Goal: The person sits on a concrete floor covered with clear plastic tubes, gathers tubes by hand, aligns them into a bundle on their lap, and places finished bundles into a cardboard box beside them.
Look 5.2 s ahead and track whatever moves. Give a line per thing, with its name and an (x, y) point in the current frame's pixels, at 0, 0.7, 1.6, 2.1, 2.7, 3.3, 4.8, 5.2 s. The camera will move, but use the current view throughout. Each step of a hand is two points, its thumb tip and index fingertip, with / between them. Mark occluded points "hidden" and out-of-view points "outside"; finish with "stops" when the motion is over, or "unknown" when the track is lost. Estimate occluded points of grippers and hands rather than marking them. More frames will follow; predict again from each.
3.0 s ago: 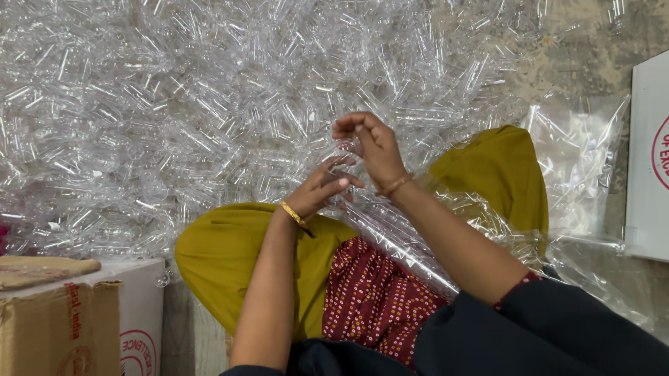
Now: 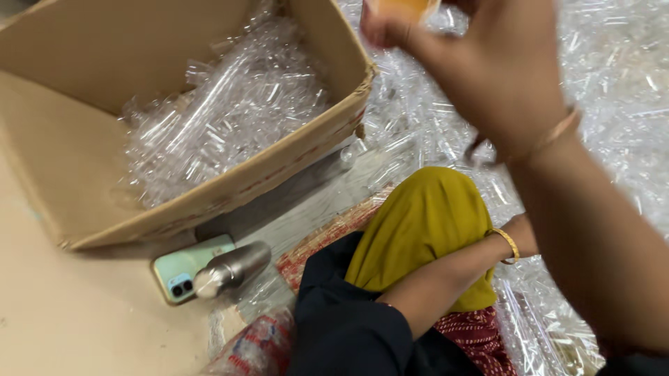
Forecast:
small paper cup of tea: (401, 10) (286, 236) (297, 241) (297, 241) (284, 231) stops
long stack of clear plastic tubes: hidden hidden hidden hidden hidden (489, 205) (503, 223) (512, 223)
left hand: (574, 236)/(573, 190) (628, 252)/(620, 200) (638, 259)/(636, 205) (616, 266)/(617, 211) (579, 259)/(579, 215) (496, 183)/(504, 179) (521, 205)/(527, 203) (526, 219)/(532, 198)
right hand: (381, 43)/outside (293, 261)/(290, 218) (309, 260)/(300, 232) (308, 260)/(297, 231) (341, 192)/(336, 171) (546, 276)/(551, 270) (539, 233)/(566, 225) (541, 249)/(553, 234)

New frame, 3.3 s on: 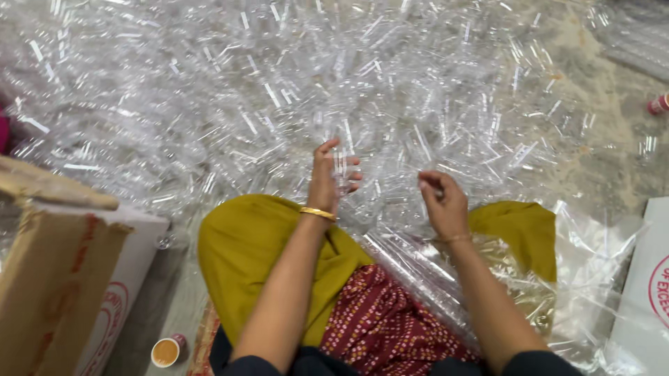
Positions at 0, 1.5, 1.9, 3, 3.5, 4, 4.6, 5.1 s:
long stack of clear plastic tubes: (341, 169) (354, 178) (361, 172) (362, 167) (362, 169) (335, 154) (316, 147) (343, 167)
left hand: (328, 150)/(336, 141) (347, 157)/(362, 147) (362, 163)/(363, 140) (375, 172)/(350, 125) (377, 181)/(352, 133) (341, 157)/(309, 115) (322, 159)/(306, 118) (347, 188)/(343, 154)
right hand: (424, 185)/(424, 177) (387, 162)/(398, 141) (393, 174)/(391, 157) (383, 194)/(380, 189) (381, 197)/(381, 197) (393, 180)/(405, 157) (408, 194)/(410, 169) (423, 160)/(442, 138)

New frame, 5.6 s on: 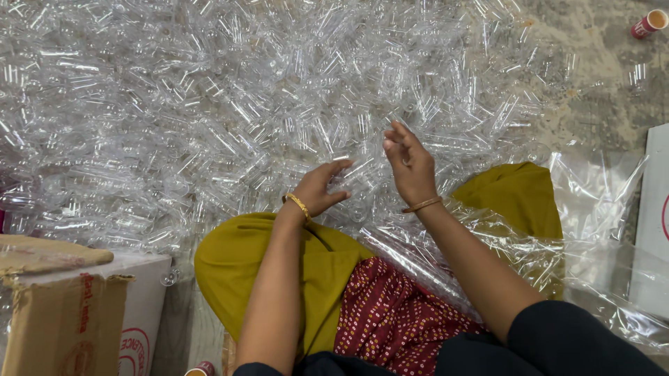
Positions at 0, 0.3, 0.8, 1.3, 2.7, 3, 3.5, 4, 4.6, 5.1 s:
long stack of clear plastic tubes: (353, 169) (358, 160) (340, 134) (351, 126) (334, 110) (331, 109) (337, 111) (335, 113) (324, 113) (332, 109)
left hand: (348, 196)/(350, 162) (351, 187)/(346, 152) (323, 164)/(317, 131) (324, 166)/(321, 132) (324, 155)/(314, 123) (322, 156)/(310, 122) (325, 159)/(316, 125) (320, 161)/(311, 129) (320, 163)/(304, 131) (321, 164)/(305, 133)
right hand: (390, 140)/(397, 119) (388, 136)/(381, 122) (379, 125)/(387, 101) (386, 107)/(393, 98) (400, 86)/(379, 60) (390, 96)/(379, 70) (377, 92)/(365, 73) (408, 86)/(410, 83) (387, 66)/(370, 39) (367, 62)/(362, 76)

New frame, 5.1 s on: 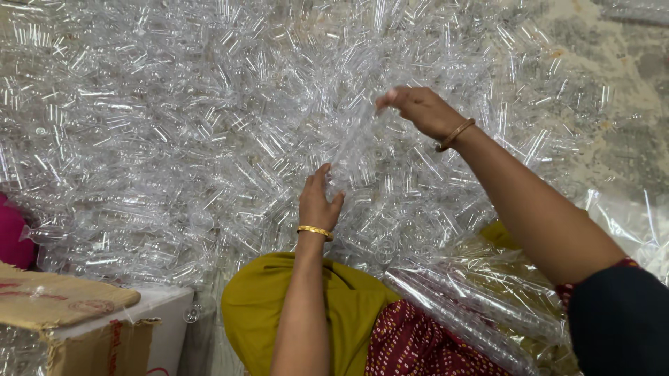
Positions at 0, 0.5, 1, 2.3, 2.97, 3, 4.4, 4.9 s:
long stack of clear plastic tubes: (354, 141) (336, 125) (338, 124) (344, 157) (349, 156) (350, 155) (384, 150) (393, 159)
left hand: (342, 194)/(327, 164) (354, 182)/(336, 154) (361, 185)/(357, 163) (335, 166)/(335, 150) (342, 170)/(343, 147) (345, 173)/(343, 147) (377, 214)/(373, 169) (380, 223)/(376, 178)
right hand: (391, 96)/(385, 108) (389, 178)/(389, 150) (376, 198)/(371, 178) (374, 229)/(375, 207) (375, 228)/(377, 206) (375, 227)/(377, 205) (396, 188)/(399, 163) (409, 164)/(412, 150)

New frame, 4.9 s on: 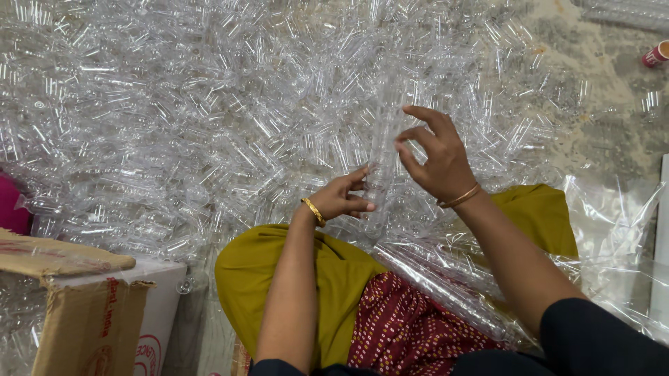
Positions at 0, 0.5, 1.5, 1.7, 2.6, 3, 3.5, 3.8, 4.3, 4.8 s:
long stack of clear plastic tubes: (385, 146) (404, 102) (468, 98) (557, 130) outside outside (628, 304) (644, 331) (638, 322) (599, 246)
clear plastic bag holding tube stacks: (465, 282) (465, 282) (465, 282) (465, 282) (484, 275) (508, 276) (536, 281) (513, 244) (513, 236) (509, 229)
left hand: (371, 207)/(369, 166) (391, 171)/(381, 127) (392, 164)/(382, 163) (501, 189)/(489, 193) (550, 287)/(565, 271) (557, 256)/(581, 263) (609, 231)/(619, 232) outside outside outside
right hand: (400, 145)/(402, 131) (390, 169)/(396, 136) (443, 181)/(466, 131) (553, 201)/(581, 149) outside outside outside outside outside (658, 340)/outside

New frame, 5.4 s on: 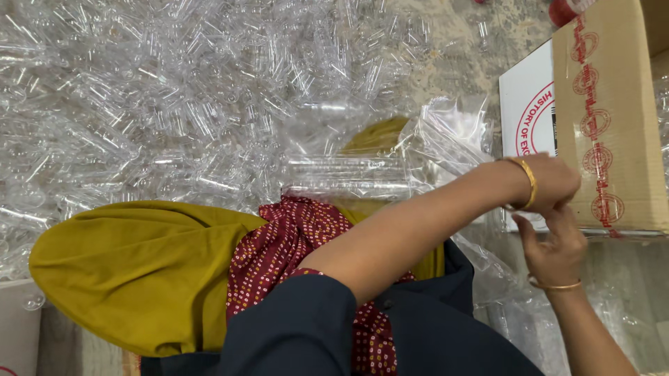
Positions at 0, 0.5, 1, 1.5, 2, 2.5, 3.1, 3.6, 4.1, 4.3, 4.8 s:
long stack of clear plastic tubes: (465, 159) (503, 185) (481, 190) (424, 180) hidden hidden hidden hidden hidden hidden hidden
clear plastic bag holding tube stacks: (382, 159) (373, 144) (369, 161) (392, 175) (368, 193) (400, 227) (373, 226) stops
small bunch of clear plastic tubes: hidden hidden hidden hidden hidden hidden hidden (220, 158) (215, 145) (216, 144) (239, 157)
left hand: (544, 206)/(551, 202) (512, 107)/(528, 94) (494, 147)/(507, 146) (581, 235)/(581, 238) (534, 269)/(554, 269) (253, 163)/(257, 144) (182, 122)/(173, 102) (205, 133)/(219, 120) (203, 131)/(207, 123) (202, 134)/(208, 122) (231, 134)/(239, 126)
right hand: (524, 219)/(541, 202) (524, 244)/(523, 224) (507, 234)/(510, 212) (471, 216)/(477, 186) (400, 215)/(394, 187) (521, 267)/(502, 259) (300, 129)/(293, 121) (267, 83)/(263, 83) (225, 135)/(244, 125) (259, 121)/(258, 103) (296, 86)/(292, 61)

